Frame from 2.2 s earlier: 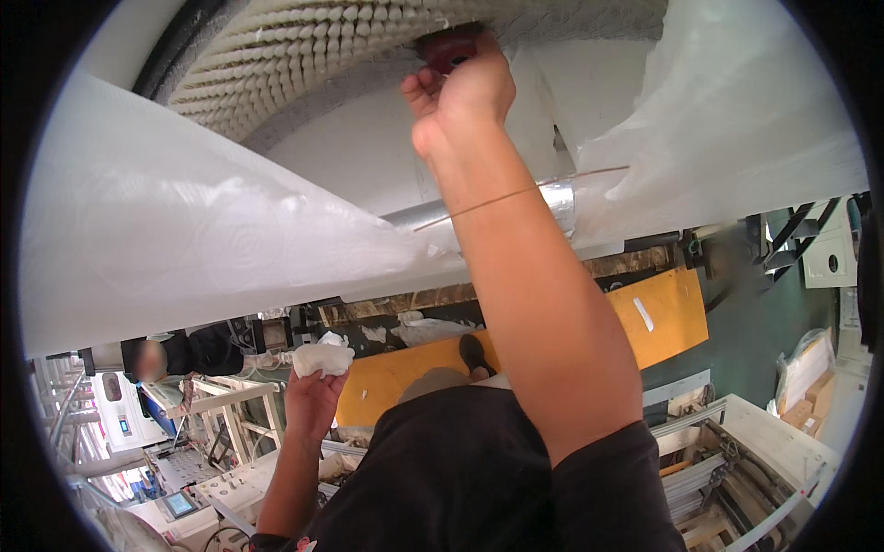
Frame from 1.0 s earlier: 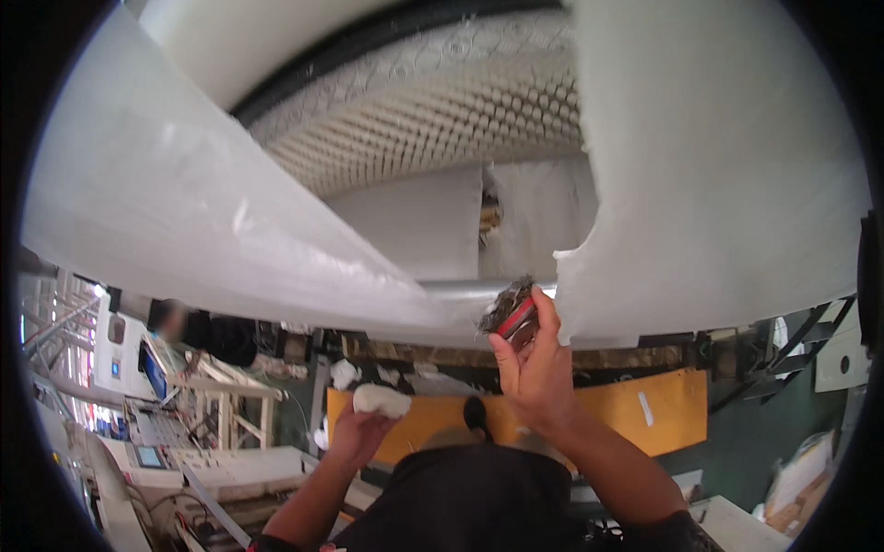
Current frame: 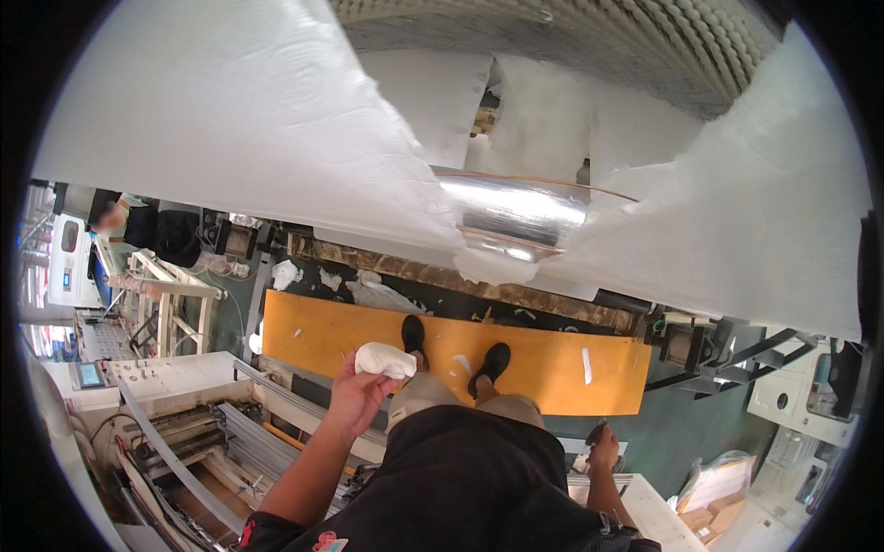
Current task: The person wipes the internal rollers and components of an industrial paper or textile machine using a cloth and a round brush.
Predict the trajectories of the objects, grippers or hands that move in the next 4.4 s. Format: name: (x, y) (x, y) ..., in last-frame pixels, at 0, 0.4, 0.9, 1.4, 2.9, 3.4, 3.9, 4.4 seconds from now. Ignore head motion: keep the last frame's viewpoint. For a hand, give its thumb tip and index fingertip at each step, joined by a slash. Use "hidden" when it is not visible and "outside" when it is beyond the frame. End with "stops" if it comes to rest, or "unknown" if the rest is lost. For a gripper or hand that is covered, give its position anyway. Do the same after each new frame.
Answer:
red round wire brush: (597, 435) (599, 410) (587, 415) stops
right hand: (607, 424)/(598, 435) (607, 402)/(602, 413) (594, 406)/(596, 415) stops

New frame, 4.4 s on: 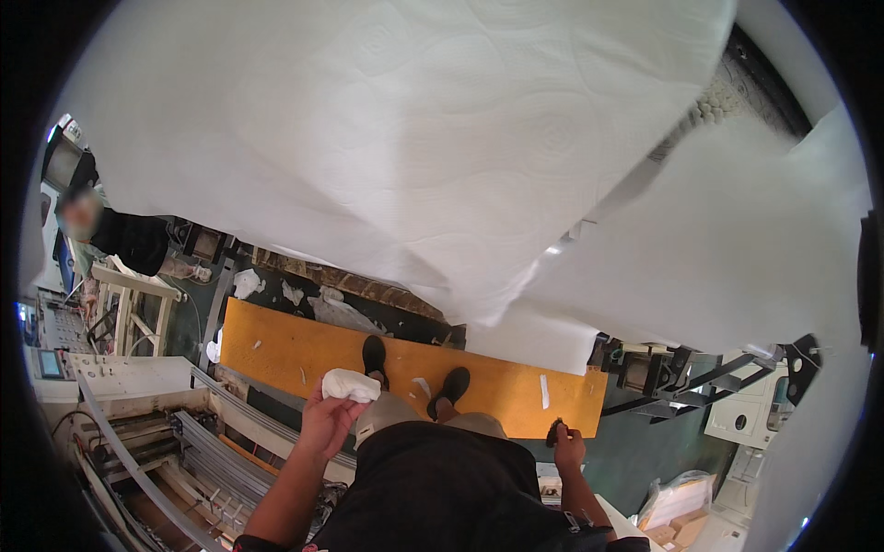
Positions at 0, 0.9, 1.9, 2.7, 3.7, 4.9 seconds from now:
red round wire brush: (554, 433) (553, 434) (566, 381) (584, 414) stops
white wadded cloth: (351, 386) (356, 385) (549, 418) (565, 441) stops
small white paper scrap: hidden (553, 90) (553, 90) (553, 90) (551, 86) (330, 337)
torn white paper sheet: hidden (532, 160) (532, 160) (574, 176) (602, 188) (602, 188)
left hand: (344, 395)/(343, 373) (350, 392)/(347, 372) (528, 409)/(541, 376) (551, 129)/(525, 103) (583, 101)/(575, 78) (342, 376)/(347, 355)
right hand: (560, 425)/(564, 434) (560, 426)/(562, 434) (587, 386)/(560, 381) (603, 416)/(581, 412) stops

